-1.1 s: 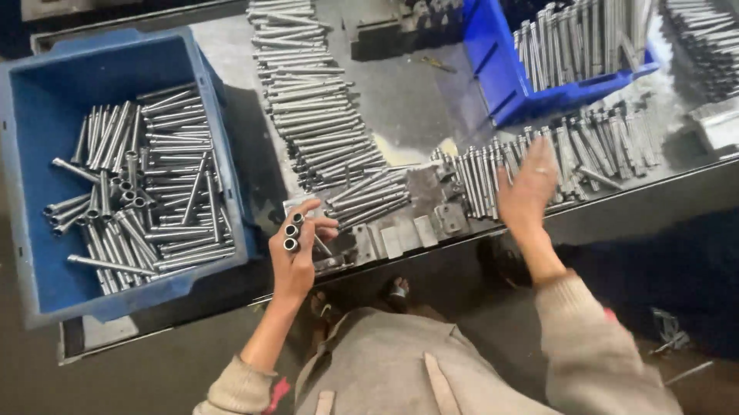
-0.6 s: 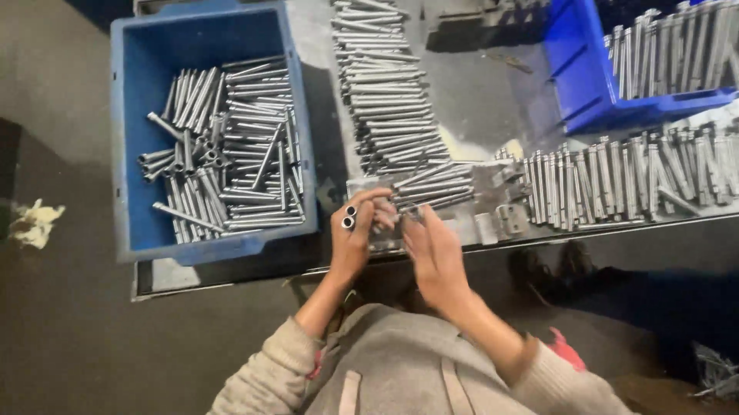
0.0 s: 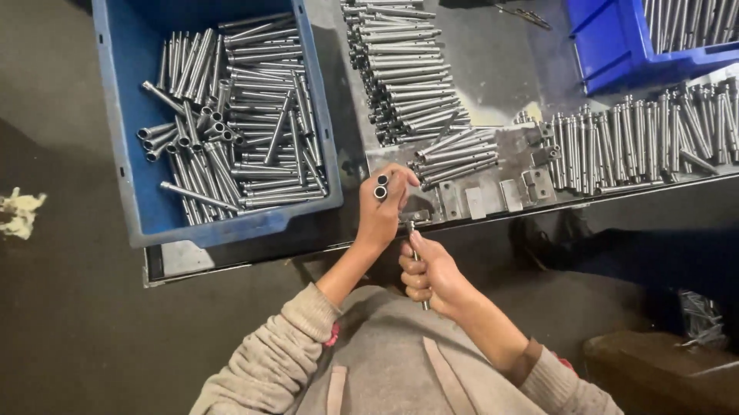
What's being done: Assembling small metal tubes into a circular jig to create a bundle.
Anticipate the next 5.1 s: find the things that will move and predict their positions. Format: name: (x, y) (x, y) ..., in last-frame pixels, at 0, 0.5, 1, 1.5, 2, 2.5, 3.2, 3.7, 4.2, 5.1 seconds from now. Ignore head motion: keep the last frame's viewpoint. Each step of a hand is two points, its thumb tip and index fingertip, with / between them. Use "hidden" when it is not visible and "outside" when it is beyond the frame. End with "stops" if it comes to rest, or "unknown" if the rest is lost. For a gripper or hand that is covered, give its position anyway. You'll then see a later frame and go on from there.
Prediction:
small steel tube: (418, 265) (477, 223) (484, 210) hidden hidden hidden hidden hidden hidden hidden
small steel tube: (383, 182) (392, 175) (407, 187) (405, 188) (421, 199) (412, 240) (416, 267) (389, 266) (479, 211) hidden
small steel tube: (381, 194) (386, 186) (397, 195) (399, 197) (417, 204) hidden hidden hidden (404, 196) (410, 190)
left hand: (404, 169)/(418, 185) (404, 179)/(416, 167) (390, 179)/(421, 171) (386, 184)/(413, 162) (419, 190)/(444, 160) (421, 188)/(446, 177) (397, 179)/(429, 167) (396, 175)/(427, 168) (401, 172)/(428, 165) (424, 197)/(423, 156)
right hand: (414, 231)/(406, 253) (460, 225)/(456, 219) (474, 215)/(475, 214) (565, 184)/(568, 172) (431, 193)/(424, 198) (423, 238)/(411, 219) (412, 230)/(402, 251) (399, 260)/(406, 273) (469, 212)/(466, 208) (403, 214)/(399, 193)

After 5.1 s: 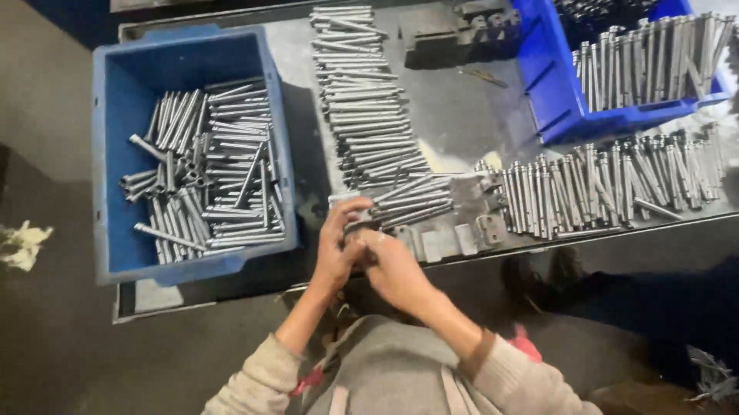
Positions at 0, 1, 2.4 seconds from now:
small steel tube: (359, 236) (343, 320) hidden
left hand: (362, 244)/(371, 205) (321, 225)/(367, 216) (183, 252)/(178, 243)
right hand: (357, 258)/(353, 238) (347, 319)/(345, 330) (266, 254)/(243, 191)

